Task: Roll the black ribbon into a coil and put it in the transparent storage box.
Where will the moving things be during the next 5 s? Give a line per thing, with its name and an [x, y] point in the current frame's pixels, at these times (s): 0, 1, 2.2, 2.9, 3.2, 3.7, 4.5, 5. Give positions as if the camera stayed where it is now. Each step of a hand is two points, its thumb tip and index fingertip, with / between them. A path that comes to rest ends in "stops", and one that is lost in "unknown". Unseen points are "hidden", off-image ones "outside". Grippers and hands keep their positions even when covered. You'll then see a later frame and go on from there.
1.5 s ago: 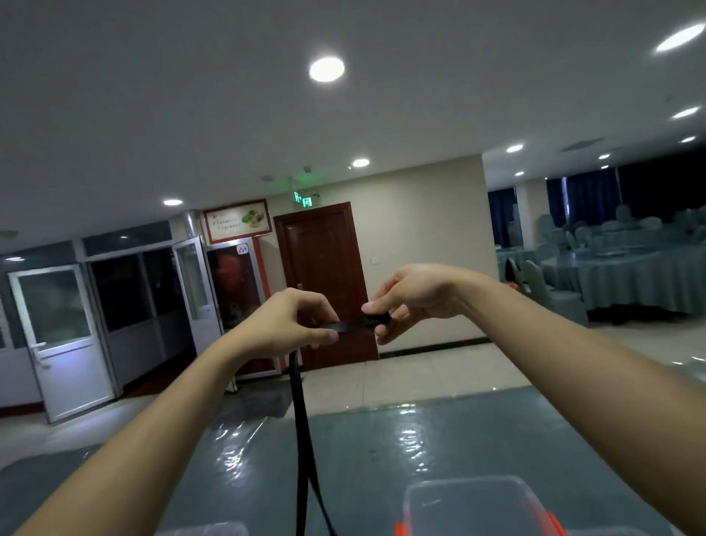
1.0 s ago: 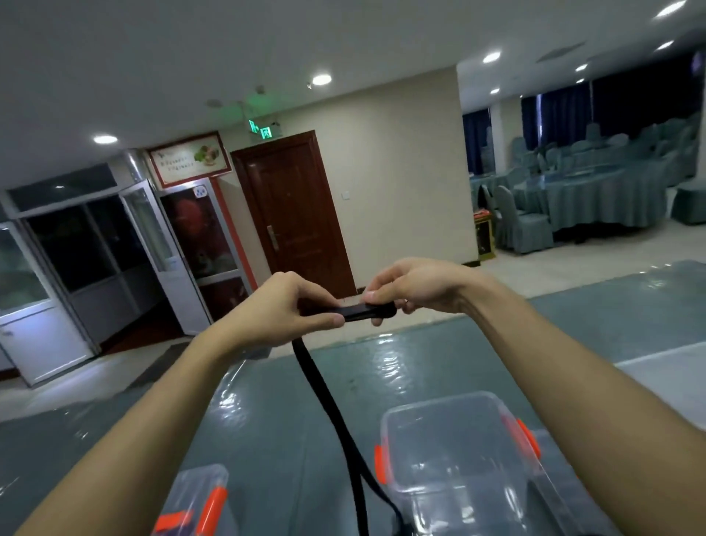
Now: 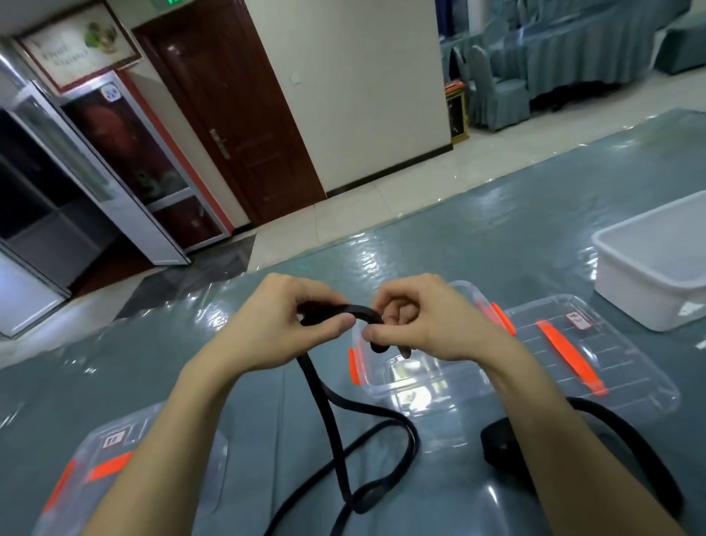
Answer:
black ribbon: [353, 313] [349, 317] [367, 394] [396, 373] [386, 414] [386, 377] [405, 390] [394, 409]
left hand: [351, 314]/[352, 313] [347, 323]/[347, 299] [362, 406]/[360, 385] [383, 398]/[381, 375] [379, 413]/[378, 406] [373, 410]/[369, 377] [406, 431]/[394, 400] [395, 434]/[380, 405]
right hand: [365, 334]/[379, 326] [358, 339]/[358, 324] [383, 421]/[387, 380] [421, 377]/[412, 364] [406, 428]/[398, 394] [405, 398]/[398, 375] [425, 398]/[431, 387] [402, 436]/[405, 402]

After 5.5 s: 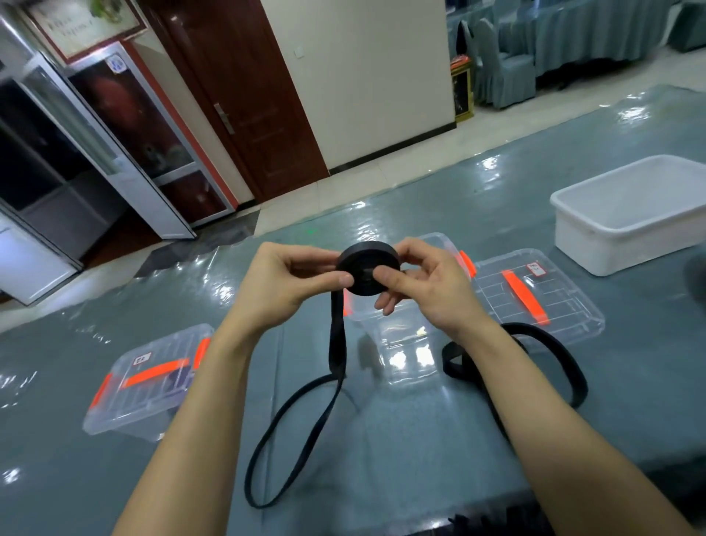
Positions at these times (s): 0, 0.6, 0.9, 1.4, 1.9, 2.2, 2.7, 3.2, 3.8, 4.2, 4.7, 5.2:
black ribbon: [366, 267] [357, 316] [368, 298] [360, 267] [334, 296] [299, 277] [227, 257] [212, 229] [281, 263] [328, 278] [360, 228] [365, 243]
left hand: [349, 281]/[350, 258] [350, 318]/[342, 305] [359, 303]/[358, 288] [351, 284]/[348, 264] [326, 307]/[323, 288] [284, 284]/[279, 267] [219, 258]/[215, 247] [200, 239]/[203, 222] [271, 269]/[265, 260] [323, 275]/[319, 262] [347, 226]/[344, 213] [361, 250]/[361, 234]
right hand: [375, 272]/[383, 270] [362, 310]/[371, 308] [370, 303]/[386, 297] [372, 278]/[378, 276] [339, 301]/[343, 294] [311, 283]/[313, 279] [228, 270]/[235, 250] [217, 233]/[222, 224] [282, 274]/[287, 258] [326, 288]/[338, 285] [369, 237]/[369, 233] [363, 249]/[370, 249]

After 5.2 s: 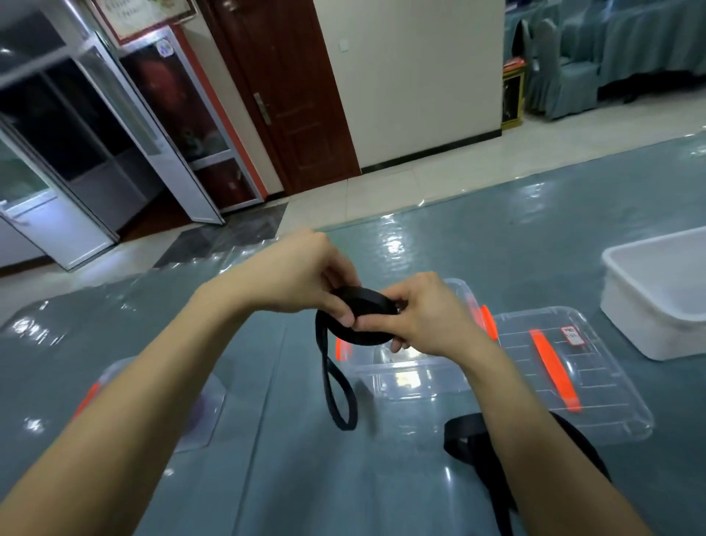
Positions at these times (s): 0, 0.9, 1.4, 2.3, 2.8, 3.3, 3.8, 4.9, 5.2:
black ribbon: [360, 312] [357, 333] [349, 342] [403, 308] [362, 334] [330, 353] [327, 382] [340, 357] [330, 377]
left hand: [353, 320]/[357, 298] [341, 340]/[342, 320] [338, 355]/[337, 337] [308, 381]/[307, 366] [296, 410]/[291, 375] [308, 357]/[307, 342] [315, 378]/[320, 367] [316, 367]/[317, 349] [314, 375]/[318, 363]
right hand: [355, 321]/[365, 319] [361, 333]/[362, 322] [349, 340]/[351, 324] [397, 336]/[420, 274] [368, 356]/[371, 294] [330, 397]/[338, 304] [331, 374]/[338, 369] [344, 364]/[348, 350] [339, 377]/[343, 366]

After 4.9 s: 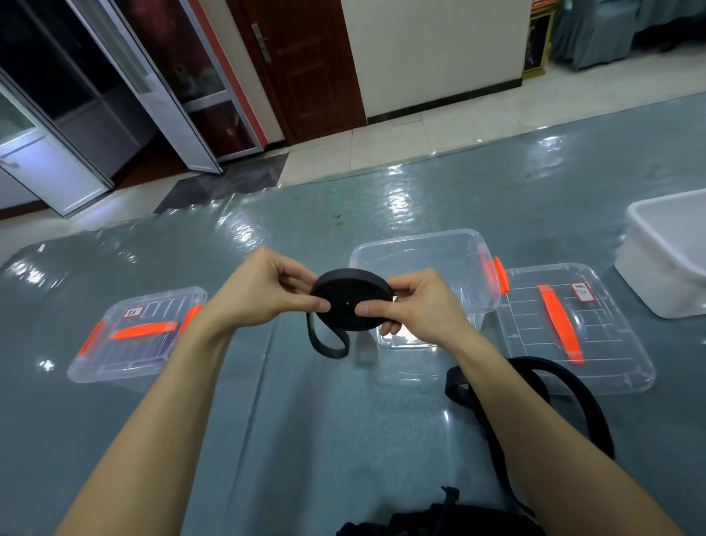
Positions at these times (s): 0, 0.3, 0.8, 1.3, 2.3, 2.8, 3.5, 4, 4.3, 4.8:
black ribbon: [350, 301] [339, 320] [344, 310] [341, 324] [397, 255] [410, 262] [415, 299] [417, 307] stops
left hand: [325, 310]/[326, 292] [322, 318]/[326, 306] [325, 321]/[326, 303] [332, 320]/[333, 304] [366, 252]/[362, 229] [390, 257]/[388, 242] [401, 307]/[401, 299] [402, 309]/[394, 302] [403, 307]/[395, 302] [403, 305]/[391, 295]
right hand: [355, 307]/[359, 294] [348, 320]/[353, 310] [357, 312]/[359, 305] [340, 328]/[350, 321] [415, 256]/[405, 265] [395, 293]/[429, 256] [414, 315]/[437, 298] [417, 313]/[432, 305] [426, 315]/[437, 306] [442, 285]/[441, 285]

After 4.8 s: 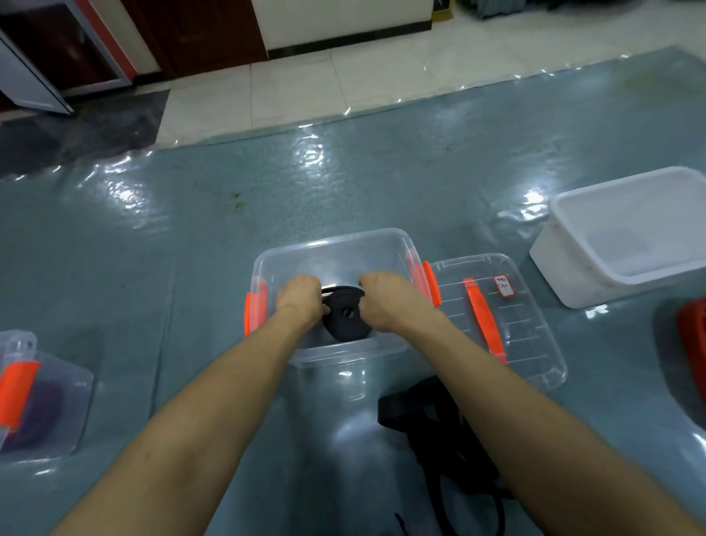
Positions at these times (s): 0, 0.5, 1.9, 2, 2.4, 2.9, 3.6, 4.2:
black ribbon: [447, 437] [447, 437] [139, 507] [57, 534] hidden hidden hidden hidden
left hand: [325, 311]/[310, 301] [332, 349]/[325, 328] [188, 398]/[169, 343] [162, 418]/[139, 316] unknown
right hand: [368, 298]/[368, 296] [431, 397]/[471, 361] [79, 397]/[42, 367] outside unknown

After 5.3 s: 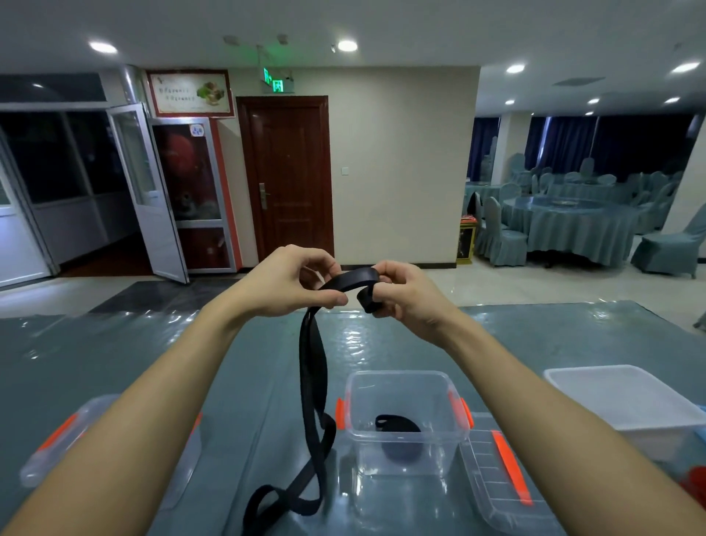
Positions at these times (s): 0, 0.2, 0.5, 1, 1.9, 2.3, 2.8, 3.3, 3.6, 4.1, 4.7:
black ribbon: [353, 280] [347, 284] [349, 288] [353, 320] [359, 302] [357, 302] [361, 307] [345, 349] [351, 338] [350, 391] [350, 460]
left hand: [349, 299]/[341, 281] [340, 298]/[334, 282] [348, 306]/[339, 286] [342, 332]/[349, 305] [345, 321]/[350, 292] [350, 316]/[346, 289] [352, 321]/[347, 293] [339, 361]/[339, 315] [342, 356]/[342, 308] [340, 407]/[345, 380] [342, 489]/[334, 451]
right hand: [370, 298]/[362, 286] [361, 299]/[350, 285] [359, 302]/[353, 288] [356, 340]/[359, 318] [385, 318]/[379, 306] [362, 314]/[358, 304] [366, 324]/[363, 308] [341, 360]/[344, 333] [355, 349]/[361, 331] [354, 414]/[361, 384] [349, 483]/[350, 456]

